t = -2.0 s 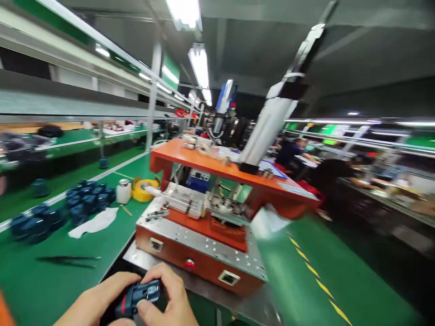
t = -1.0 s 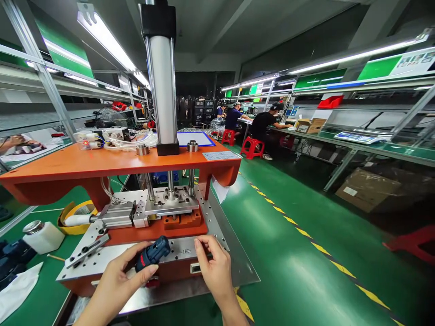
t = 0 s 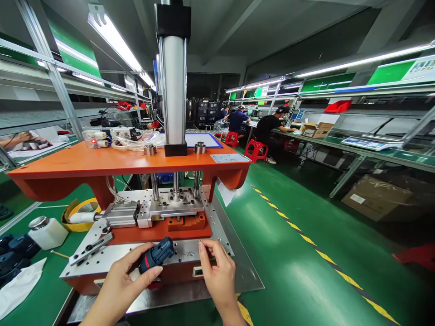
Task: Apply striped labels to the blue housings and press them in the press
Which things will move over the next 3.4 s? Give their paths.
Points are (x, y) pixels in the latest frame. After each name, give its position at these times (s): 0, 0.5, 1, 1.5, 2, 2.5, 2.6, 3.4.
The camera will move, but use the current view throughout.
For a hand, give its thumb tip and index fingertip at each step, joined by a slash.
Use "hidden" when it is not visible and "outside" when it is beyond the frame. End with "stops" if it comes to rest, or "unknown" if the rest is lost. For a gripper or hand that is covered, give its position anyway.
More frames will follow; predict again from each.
right hand: (203, 246)/(200, 248) (203, 246)/(200, 248) (203, 246)/(200, 248) (203, 245)/(200, 248) (204, 246)/(200, 249) (204, 246)/(200, 249) (203, 247)/(201, 249) (205, 239)/(200, 239)

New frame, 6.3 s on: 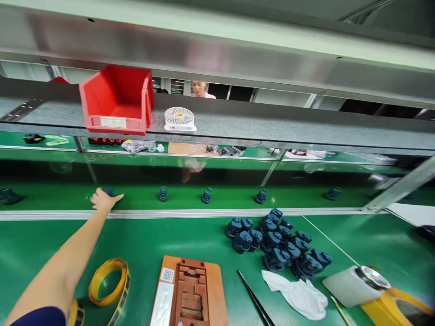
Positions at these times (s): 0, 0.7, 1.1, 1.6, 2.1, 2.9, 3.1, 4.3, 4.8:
blue housing with red stripe: (207, 195) (207, 194) (210, 216) (192, 290) stops
clear hinged jig lid: hidden hidden hidden outside outside (189, 325) stops
black tweezers: (256, 299) (256, 299) (256, 299) (256, 299) (256, 299) (264, 324) (269, 311) (113, 304) (142, 294)
yellow roll of striped labels: (75, 313) (75, 313) (75, 313) (75, 313) (75, 313) outside outside outside outside

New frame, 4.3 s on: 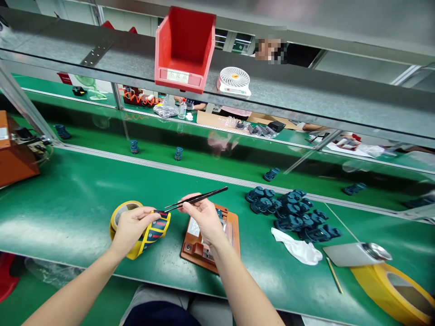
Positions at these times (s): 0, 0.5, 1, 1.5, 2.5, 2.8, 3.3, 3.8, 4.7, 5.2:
blue housing with red stripe: (219, 221) (219, 221) (219, 221) (219, 221) (219, 221) (219, 221) (219, 221) (218, 219) (226, 211) (228, 208)
clear hinged jig lid: (206, 246) (206, 246) (206, 246) (206, 246) (206, 246) (206, 246) (204, 302) (208, 291) (220, 285) (220, 285)
black tweezers: (197, 197) (216, 199) (266, 210) (262, 208) (254, 212) (290, 218) (272, 256) stops
yellow roll of striped labels: (133, 225) (133, 224) (127, 217) stops
left hand: (159, 213)/(157, 212) (166, 209)/(163, 209) (183, 203)/(174, 190) (214, 265)/(221, 249) (219, 268)/(225, 234) (222, 260)/(226, 225) (198, 301)/(219, 316) (200, 292)/(218, 276) (233, 200)/(231, 193) (232, 196)/(232, 187)
right hand: (183, 203)/(184, 199) (192, 203)/(192, 204) (243, 213)/(241, 215) (240, 214)/(239, 215) (237, 215)/(235, 216) (267, 216)/(264, 215) (256, 249)/(251, 235) (227, 234)/(218, 224) (227, 227)/(235, 211) (241, 204)/(230, 213)

